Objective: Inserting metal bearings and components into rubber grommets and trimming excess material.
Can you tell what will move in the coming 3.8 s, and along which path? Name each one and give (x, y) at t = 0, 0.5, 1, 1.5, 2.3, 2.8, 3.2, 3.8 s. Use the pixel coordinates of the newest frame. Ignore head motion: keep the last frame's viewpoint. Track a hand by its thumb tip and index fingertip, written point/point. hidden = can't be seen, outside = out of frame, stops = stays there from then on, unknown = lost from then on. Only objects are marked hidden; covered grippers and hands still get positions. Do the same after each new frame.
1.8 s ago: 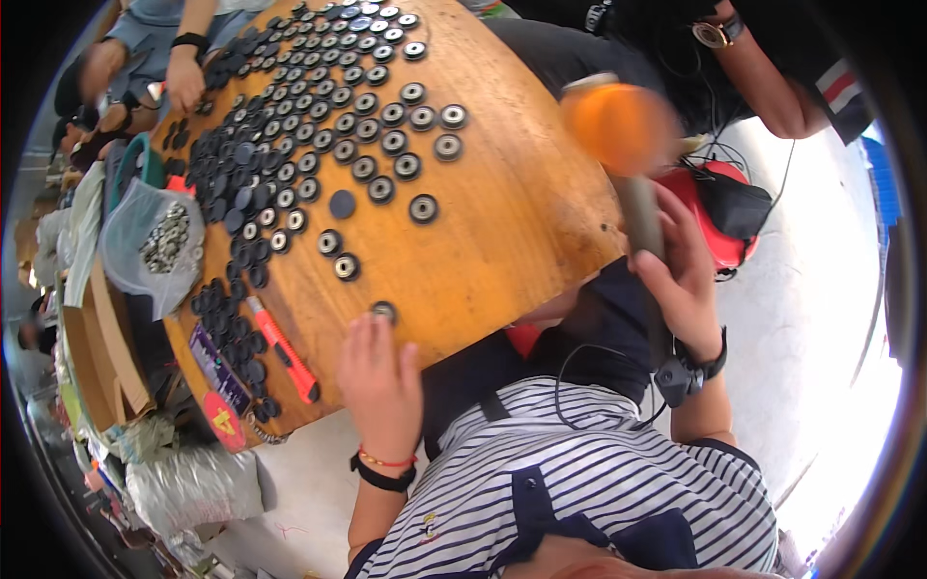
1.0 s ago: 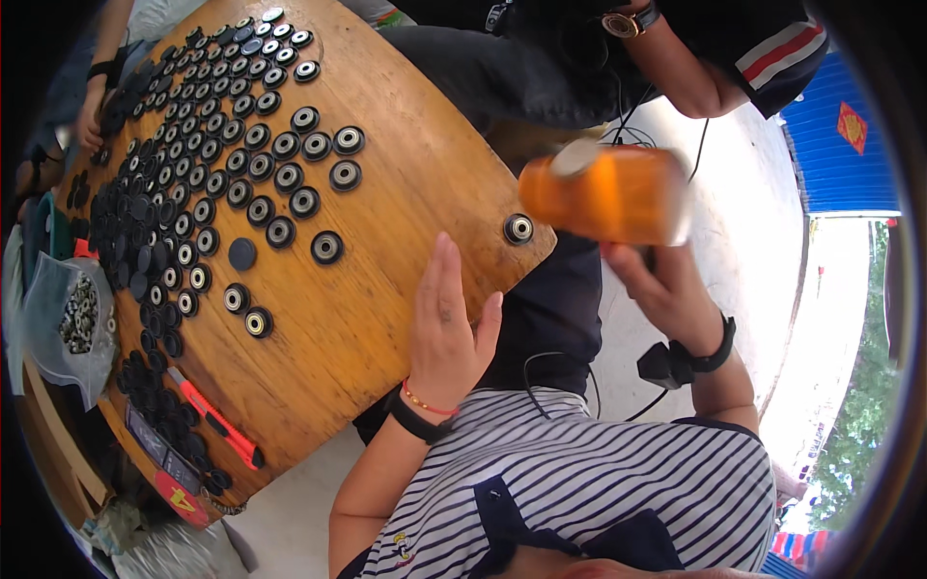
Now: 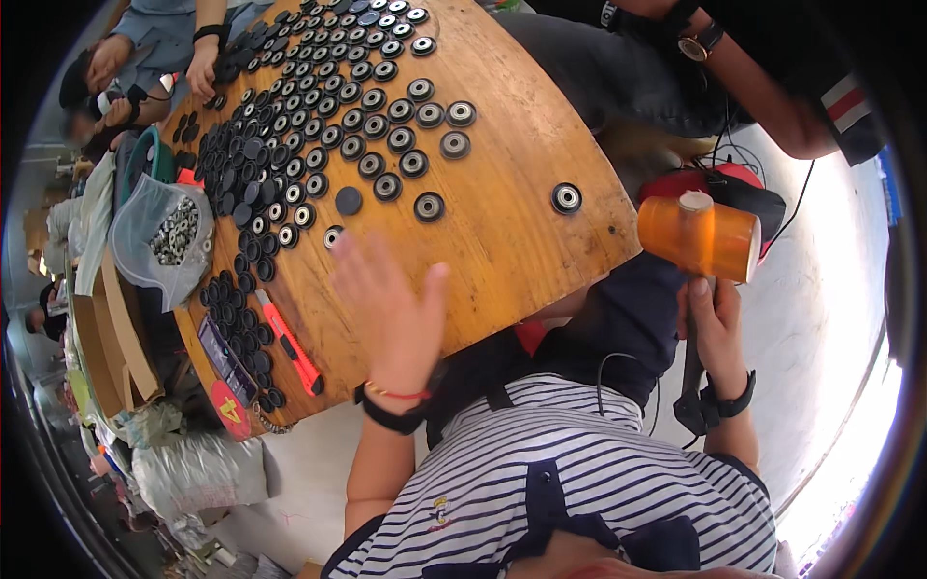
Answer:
orange-headed mallet: (698, 275) (686, 264) (717, 269) (692, 266) (684, 299) (677, 276) (683, 275) (673, 216)
black grommet with bearing: (466, 244) (597, 228) (595, 233) (593, 220) (560, 189) stops
black grommet with bearing: (335, 237) (335, 237) (335, 237) (335, 237) (362, 249) (569, 242) stops
left hand: (434, 267)/(370, 237) (607, 296)/(609, 231) (550, 276)/(526, 215) (621, 290)/(612, 234) (408, 265)/(356, 237) (548, 284)/(514, 228) (525, 285)/(485, 234) (560, 270)/(544, 231)
right hand: (698, 278)/(684, 271) (675, 273)/(671, 269) (662, 263)/(659, 231) (699, 268)/(673, 269) (681, 303)/(662, 293) (657, 289)/(657, 280) (645, 287)/(645, 259) (663, 230)/(658, 217)

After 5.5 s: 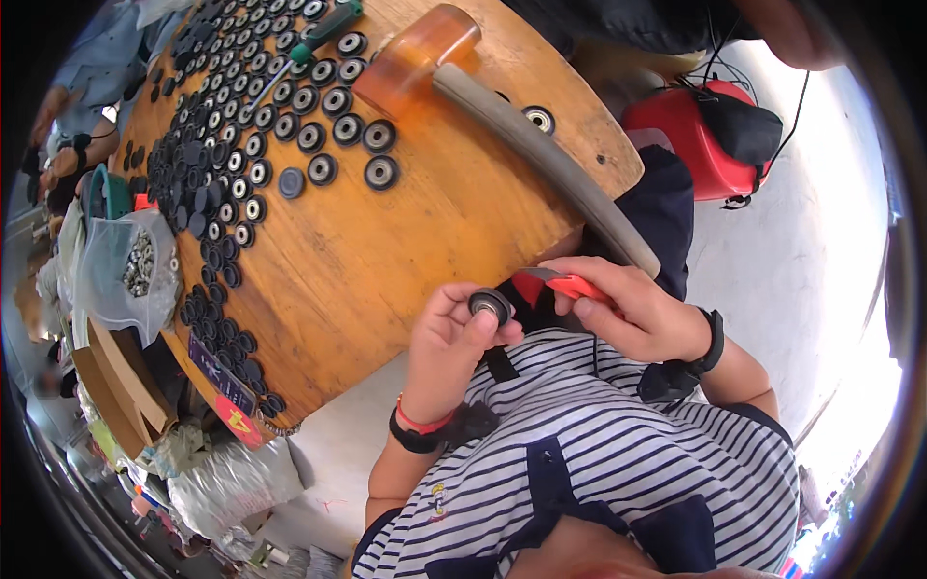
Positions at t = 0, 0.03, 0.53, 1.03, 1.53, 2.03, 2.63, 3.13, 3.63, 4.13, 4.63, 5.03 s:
orange-headed mallet: (492, 113) (492, 113) (492, 113) (492, 113) (492, 113) (492, 113) (492, 113) (492, 113) (492, 113) (492, 113) (429, 215) (378, 323)
red utility knife: (577, 287) (580, 290) (554, 323) (544, 296) (561, 347) (577, 346) (583, 345) (570, 313) (615, 281) (463, 282) (251, 319) (242, 311)
black grommet with bearing: (490, 305) (491, 307) (501, 315) (514, 359) (514, 347) (517, 359) (526, 368) (521, 358) (315, 207) stops
left hand: (484, 311)/(492, 295) (486, 309)/(493, 295) (490, 318)/(504, 325) (509, 352)/(521, 358) (510, 352)/(519, 364) (518, 364)/(525, 369) (528, 373)/(533, 377) (525, 368)/(514, 360) (460, 278)/(440, 255) (466, 296)/(475, 274) (274, 330)/(246, 315) (321, 377)/(300, 339)
right hand: (573, 313)/(544, 268) (576, 316)/(546, 272) (549, 350)/(532, 298) (544, 339)/(533, 293) (554, 378)/(542, 329) (568, 377)/(555, 329) (574, 373)/(559, 330) (557, 340)/(549, 301) (612, 296)/(581, 267) (547, 226)/(528, 162) (532, 242)/(480, 190) (422, 247)/(383, 211)

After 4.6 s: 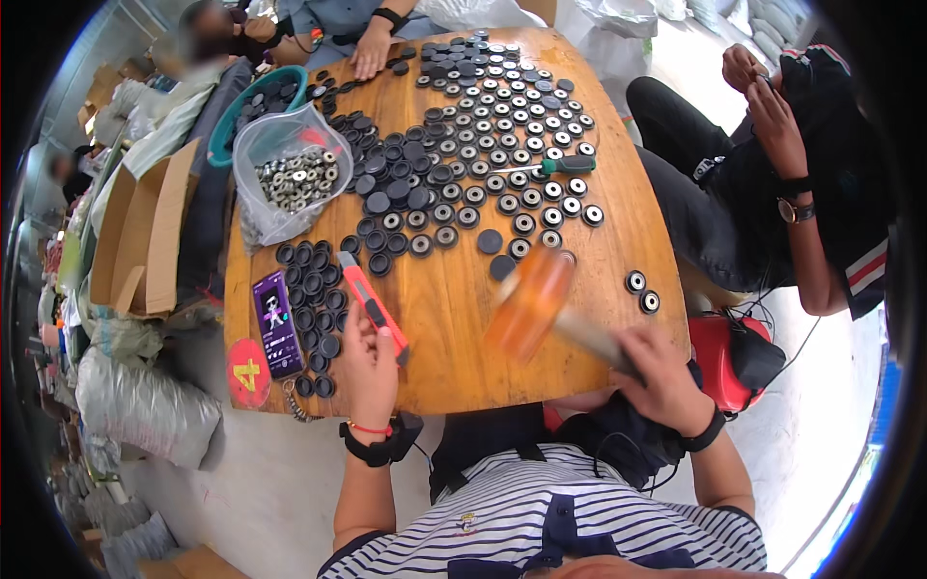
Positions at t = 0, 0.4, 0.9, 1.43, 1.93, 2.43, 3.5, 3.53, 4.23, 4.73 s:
orange-headed mallet: (572, 326) (506, 374) (514, 369) stops
flat-topped black rubber cap: (490, 242) (490, 242) (498, 200) (479, 208) stops
green-handled screwdriver: (549, 166) (549, 166) (549, 166) (549, 166) (553, 165) (503, 127) (476, 127) (474, 127) stops
left hand: (384, 330)/(359, 301) (426, 389)/(412, 352) (440, 416)/(435, 377) (437, 418)/(434, 380) (437, 418)/(435, 384) (441, 418)/(440, 392) (436, 415)/(434, 387) (435, 414)/(432, 388) (422, 409)/(426, 382) (441, 415)/(435, 392)
right hand: (622, 372)/(619, 326) (564, 342)/(551, 306) (520, 260)/(519, 234) (578, 331)/(591, 263) (567, 271)/(581, 183) (518, 210)/(522, 130) (502, 117)/(529, 91) (497, 118)/(521, 92) (509, 207)/(505, 158) (544, 90)/(565, 69)

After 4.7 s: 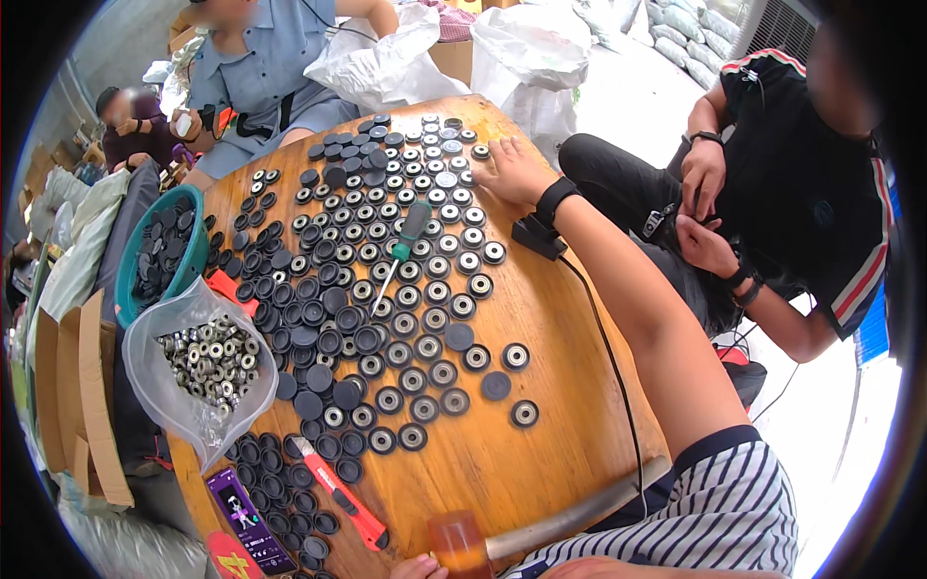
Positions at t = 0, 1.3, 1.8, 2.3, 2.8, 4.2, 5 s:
left hand: outside/(444, 569) outside/(436, 562) outside/(421, 548) (405, 563)/(389, 533) (414, 567)/(395, 537) (461, 527)/(415, 516) (457, 537)/(404, 524)
right hand: (474, 176)/(494, 143) (561, 292)/(563, 254) (605, 513)/(611, 476) (582, 496)/(597, 462) (590, 490)/(601, 457) (588, 479)/(600, 457) (587, 489)/(599, 464)

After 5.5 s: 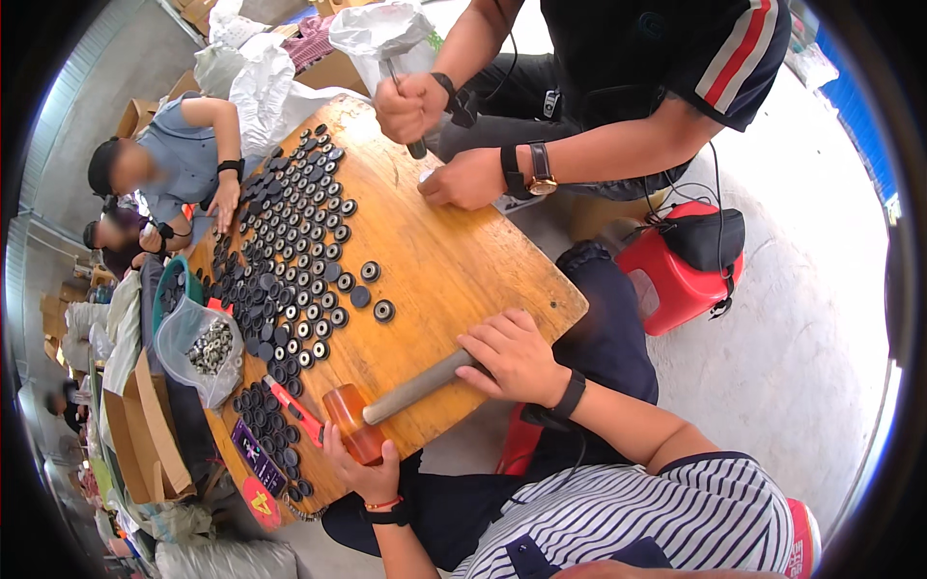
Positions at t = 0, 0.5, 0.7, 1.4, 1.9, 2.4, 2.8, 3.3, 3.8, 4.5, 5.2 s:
orange-headed mallet: (397, 398) (397, 398) (397, 398) (397, 398) (386, 401) (383, 365) (387, 224) (390, 254) stops
hollow black rubber cap: hidden hidden hidden hidden (292, 492) (302, 483) (307, 467) (313, 456) (329, 457) hidden hidden
left hand: (386, 441)/(332, 427) (389, 434)/(334, 421) (390, 435)/(334, 422) (395, 429)/(334, 416) (378, 443)/(334, 426) (321, 480)/(304, 479) (328, 469)/(319, 463) (332, 462)/(316, 450) (334, 463)/(316, 449) (331, 461)/(306, 448) (363, 402)/(352, 384)
right hand: (464, 370)/(467, 339) (464, 365)/(467, 337) (466, 367)/(468, 339) (470, 363)/(469, 333) (482, 363)/(462, 332) (445, 361)/(418, 337) (438, 262)/(442, 233) (312, 381)/(283, 367) (380, 403)/(344, 394) (323, 442)/(301, 427) (440, 367)/(404, 351)

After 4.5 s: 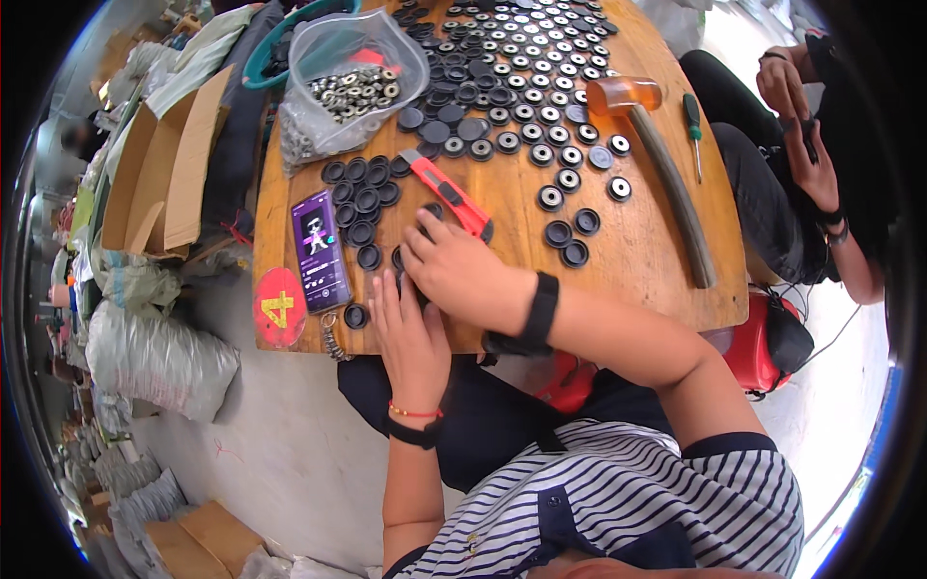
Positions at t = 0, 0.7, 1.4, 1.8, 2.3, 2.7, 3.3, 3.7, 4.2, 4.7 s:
green-handled screwdriver: (695, 133) (695, 133) (695, 133) (695, 133) (695, 133) (695, 133) (745, 174) (771, 201) (798, 234) (718, 209)
hollow black rubber cap: hidden (561, 231) (542, 240) (537, 238) (517, 247) (593, 277) (611, 325) (628, 327) (654, 312) (576, 352)
left hand: (430, 305)/(405, 273) (554, 264)/(548, 236) (542, 252)/(543, 228) (538, 249)/(539, 224) (527, 250)/(521, 232) (601, 279)/(587, 261) (612, 328)/(606, 315) (627, 333)/(627, 324) (644, 319)/(656, 310) (575, 351)/(573, 343)
right hand: (432, 277)/(413, 245) (641, 282)/(628, 244) (681, 168)/(697, 148) (691, 151)/(687, 153) (718, 255)/(699, 258) (730, 301)/(722, 295) (603, 229)/(598, 225) (623, 213)/(615, 207) (783, 250)/(779, 233) (710, 241)/(713, 197)

